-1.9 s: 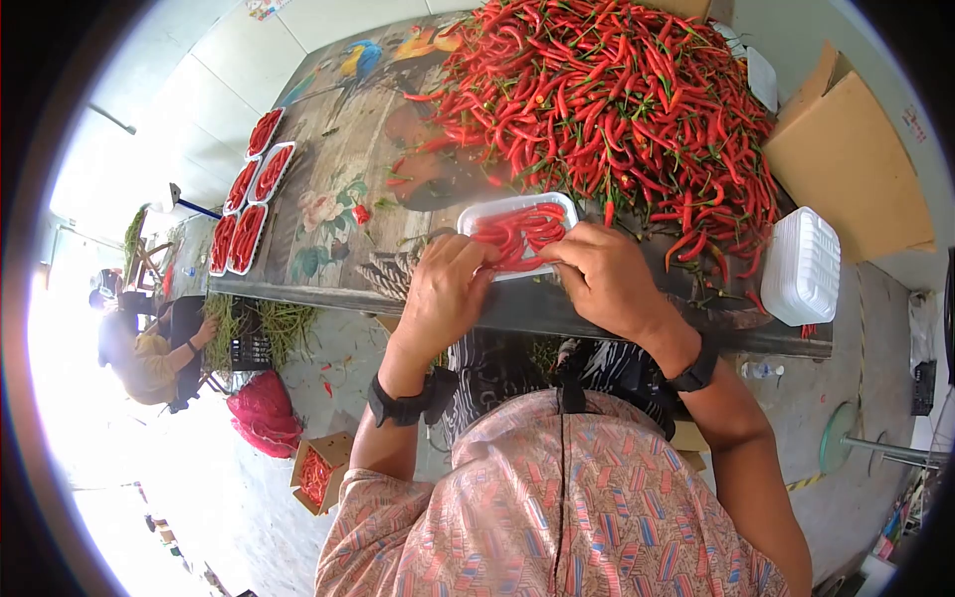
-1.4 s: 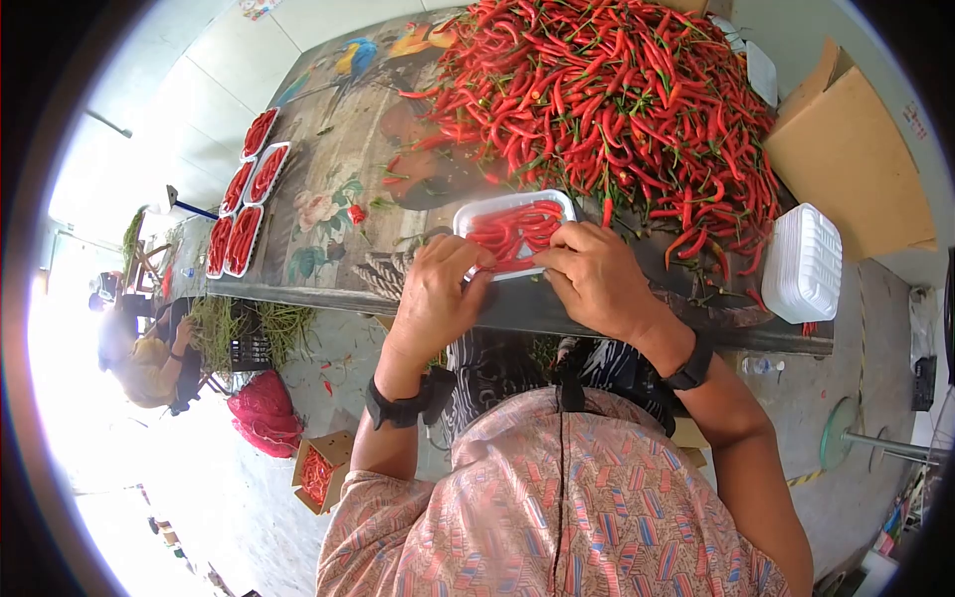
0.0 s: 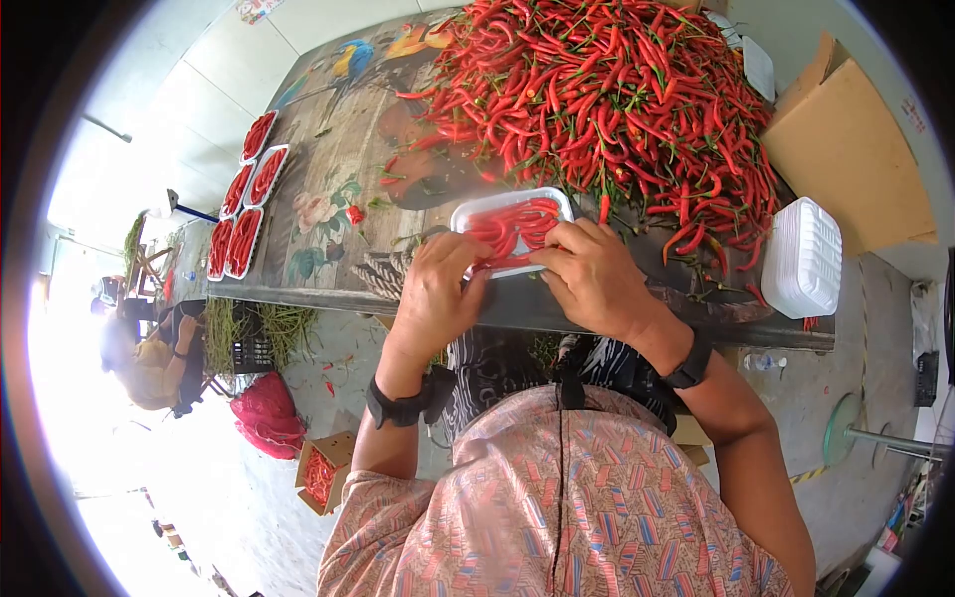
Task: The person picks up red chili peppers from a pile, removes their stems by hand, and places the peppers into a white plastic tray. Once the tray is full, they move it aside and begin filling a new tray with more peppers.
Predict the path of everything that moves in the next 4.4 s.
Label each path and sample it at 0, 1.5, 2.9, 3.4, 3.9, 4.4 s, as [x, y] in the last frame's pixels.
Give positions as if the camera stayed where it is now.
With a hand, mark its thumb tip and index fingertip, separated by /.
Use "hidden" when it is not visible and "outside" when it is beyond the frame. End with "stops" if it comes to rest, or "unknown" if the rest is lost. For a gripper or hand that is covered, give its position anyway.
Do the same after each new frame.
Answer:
red chili pepper: [604, 206] [604, 206] [593, 230] [547, 292] [534, 298] [542, 251]
left hand: [481, 272]/[486, 257] [476, 266]/[480, 256] [514, 269]/[512, 257] [534, 302]/[538, 283] [528, 304]/[529, 292] [499, 264]/[500, 251]
right hand: [551, 275]/[537, 260] [547, 262]/[547, 263] [606, 207]/[610, 207] [563, 285]/[559, 287] [555, 304]/[553, 289] [576, 250]/[576, 242]

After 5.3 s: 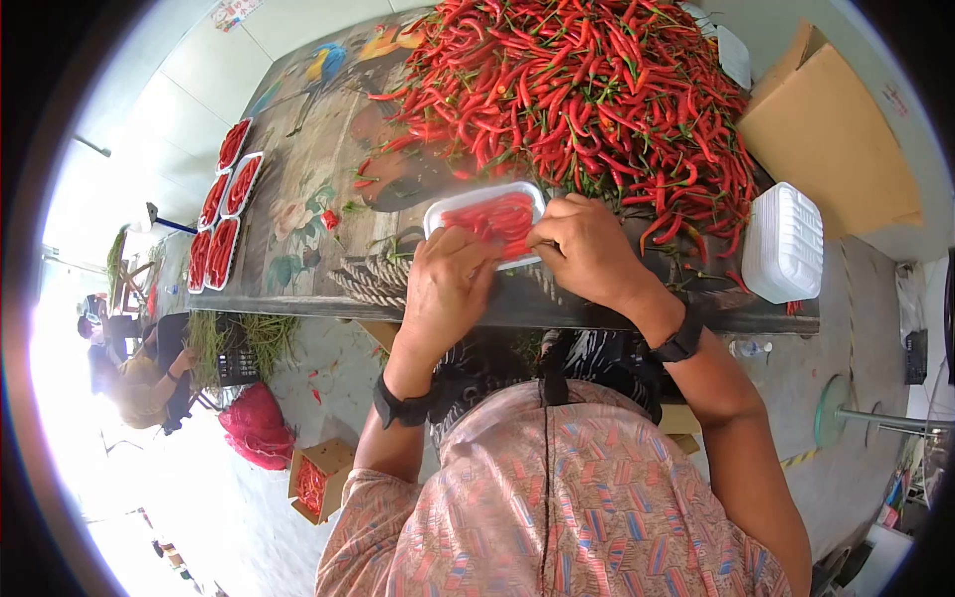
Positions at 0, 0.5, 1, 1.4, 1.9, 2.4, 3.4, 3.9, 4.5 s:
small red chili pepper: hidden hidden hidden [618, 200] [643, 205] [571, 276] hidden hidden hidden
left hand: [490, 263]/[494, 254] [489, 267]/[488, 255] [505, 275]/[505, 262] [503, 278]/[503, 267] [526, 267]/[527, 250] [546, 293]/[546, 274] [348, 338]/[330, 321] [327, 326]/[319, 319] [484, 274]/[486, 262]
right hand: [537, 246]/[534, 242] [617, 188]/[626, 187] [616, 194]/[631, 197] [621, 211]/[632, 207] [659, 217]/[660, 207] [595, 275]/[593, 269] [534, 343]/[528, 333] [662, 222]/[653, 204] [648, 191]/[644, 183]

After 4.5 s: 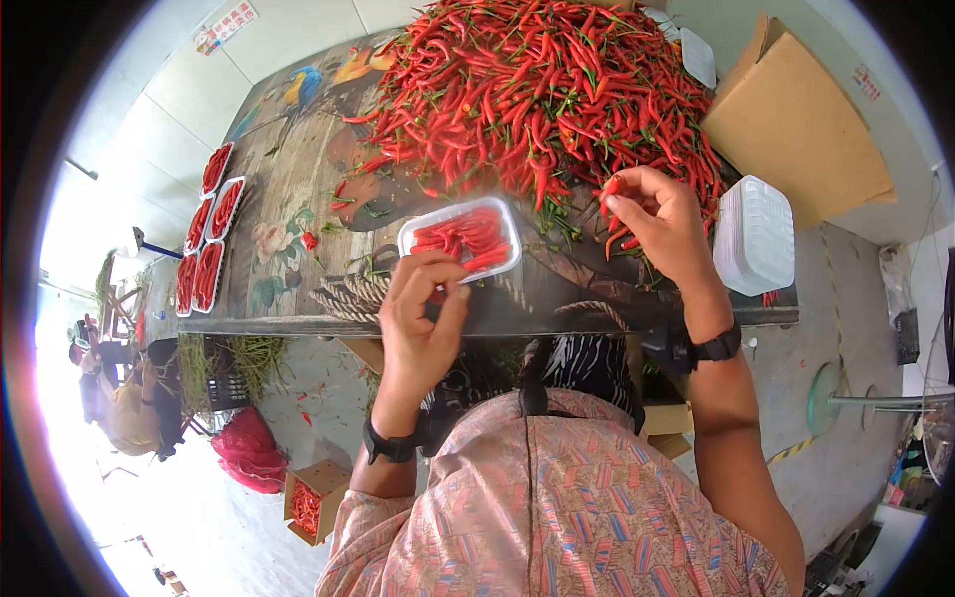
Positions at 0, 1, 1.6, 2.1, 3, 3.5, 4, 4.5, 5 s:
red chili pepper: [609, 191] [489, 278] [474, 261] [477, 258] hidden hidden hidden hidden hidden
red chili pepper: hidden hidden hidden hidden [554, 215] [478, 283] [471, 288] [440, 262] hidden
left hand: [454, 286]/[454, 273] [470, 301]/[470, 286] [442, 275]/[442, 262] [446, 275]/[450, 262] [475, 276]/[480, 258] [465, 285]/[465, 268] [469, 294]/[472, 279] [418, 271]/[421, 256] [426, 263]/[428, 249]
right hand: [608, 195]/[604, 188] [514, 272]/[510, 263] [505, 247]/[501, 241] [503, 245]/[499, 241] [563, 229]/[554, 213] [496, 307]/[495, 297] [493, 317]/[487, 314] [570, 265]/[570, 259] [637, 235]/[636, 218]

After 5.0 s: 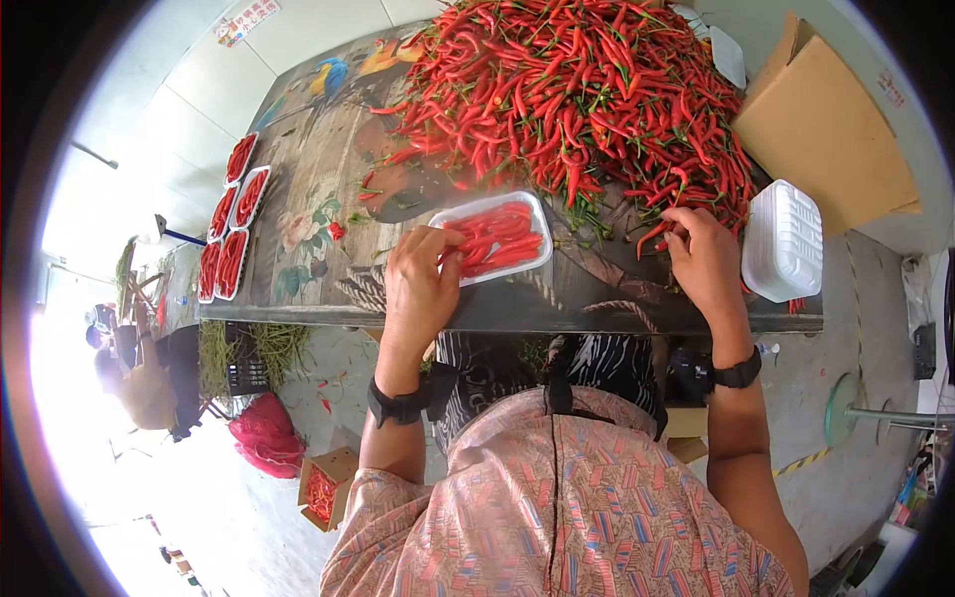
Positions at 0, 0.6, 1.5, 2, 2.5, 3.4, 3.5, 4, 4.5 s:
red chili pepper: hidden hidden [681, 215] [535, 269] [507, 320] hidden hidden hidden hidden
curved orange-red chili pepper: [648, 236] [648, 236] [648, 236] [648, 236] [648, 236] [648, 236] [642, 231] [625, 235] [601, 193]
left hand: [455, 256]/[457, 243] [459, 254]/[459, 240] [458, 245]/[459, 232] [525, 288]/[535, 279] [498, 338]/[505, 321] [315, 344]/[286, 336] [309, 344]/[283, 335] [418, 288]/[410, 265] [590, 244]/[590, 223]
right hand: [668, 236]/[667, 218] [673, 236]/[668, 218] [683, 228]/[676, 215] [536, 278]/[530, 264] [513, 312]/[516, 306] [674, 237]/[662, 219] [666, 237]/[654, 219] [644, 231]/[645, 230] [603, 200]/[593, 197]

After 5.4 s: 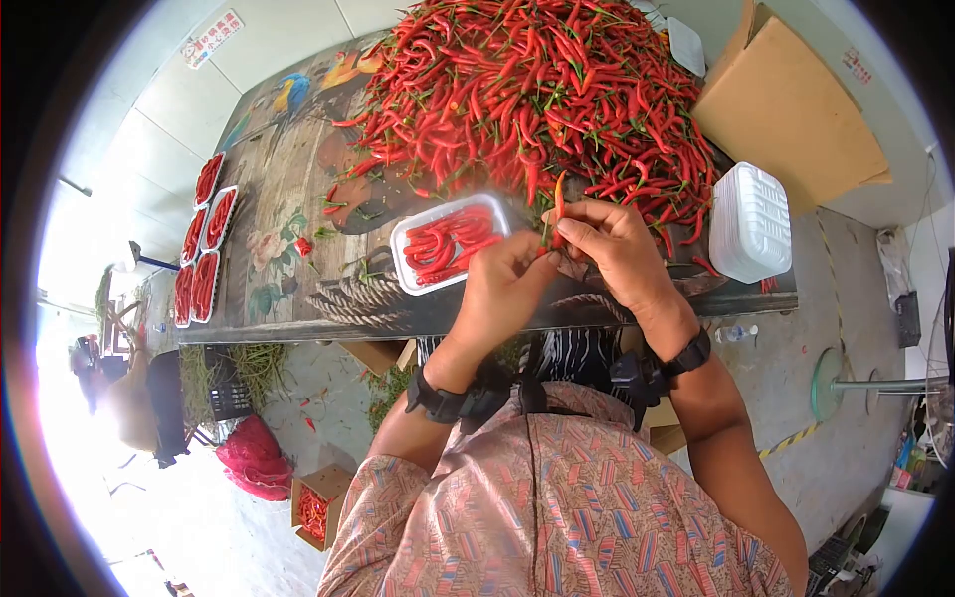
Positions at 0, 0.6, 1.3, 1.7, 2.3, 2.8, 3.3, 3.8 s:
curved orange-red chili pepper: [560, 200] [573, 183] [474, 241] [507, 212] [526, 171] hidden hidden hidden
green chili stem: [546, 239] [543, 269] [412, 245] [398, 236] hidden hidden hidden hidden
red chili pepper: hidden hidden hidden [434, 280] [424, 281] [400, 293] [401, 304] [410, 284]
left hand: [554, 260]/[547, 264] [551, 293]/[548, 309] [450, 252]/[449, 249] [424, 241]/[446, 236] [404, 249]/[428, 248] [370, 270]/[396, 274] [376, 285]/[398, 281] [368, 273]/[391, 274]
right hand: [557, 224]/[544, 221] [578, 207]/[558, 198] [499, 239]/[494, 231] [527, 224]/[526, 220] [553, 189]/[551, 175] unknown

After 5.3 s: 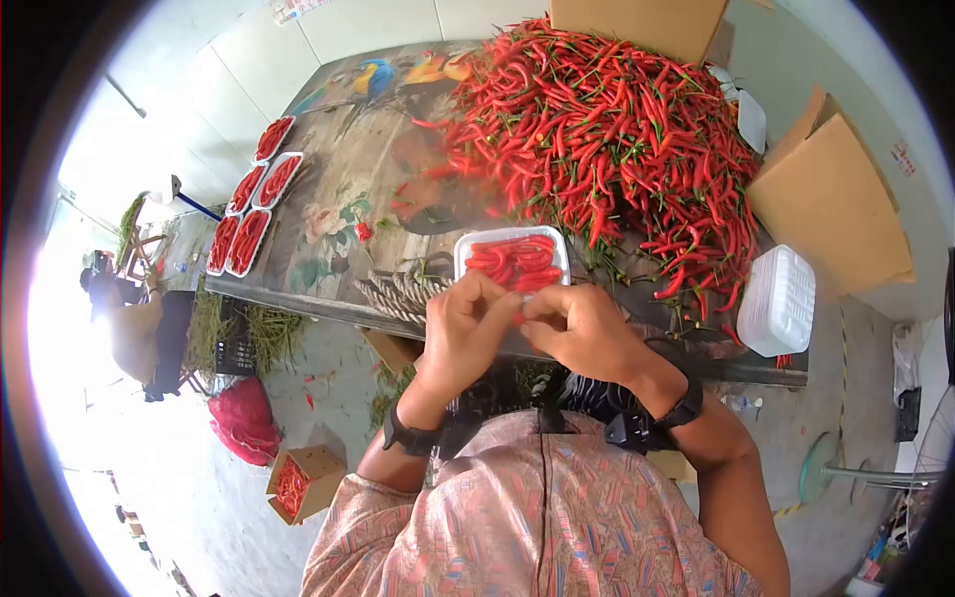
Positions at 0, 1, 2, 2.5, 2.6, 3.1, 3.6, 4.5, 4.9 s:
red chili pepper: [518, 315] [536, 280] [541, 275] hidden hidden hidden hidden hidden hidden
red chili pepper with yellowish end: hidden hidden hidden hidden [695, 291] [619, 307] [576, 305] [567, 312] [430, 336]
left hand: [513, 297]/[501, 305] [520, 287]/[519, 277] [528, 280]/[532, 266] [552, 305]/[555, 290] [554, 312]/[559, 297] [582, 315]/[590, 295] [550, 311]/[554, 298] [547, 316]/[544, 305] [408, 339]/[409, 339]
right hand: [523, 332]/[523, 325] [556, 284]/[553, 272] [579, 270]/[576, 261] [702, 305]/[710, 298] [693, 300]/[704, 296] [625, 316]/[629, 304] [597, 315]/[596, 301] [585, 318]/[586, 311] [586, 314]/[587, 308]

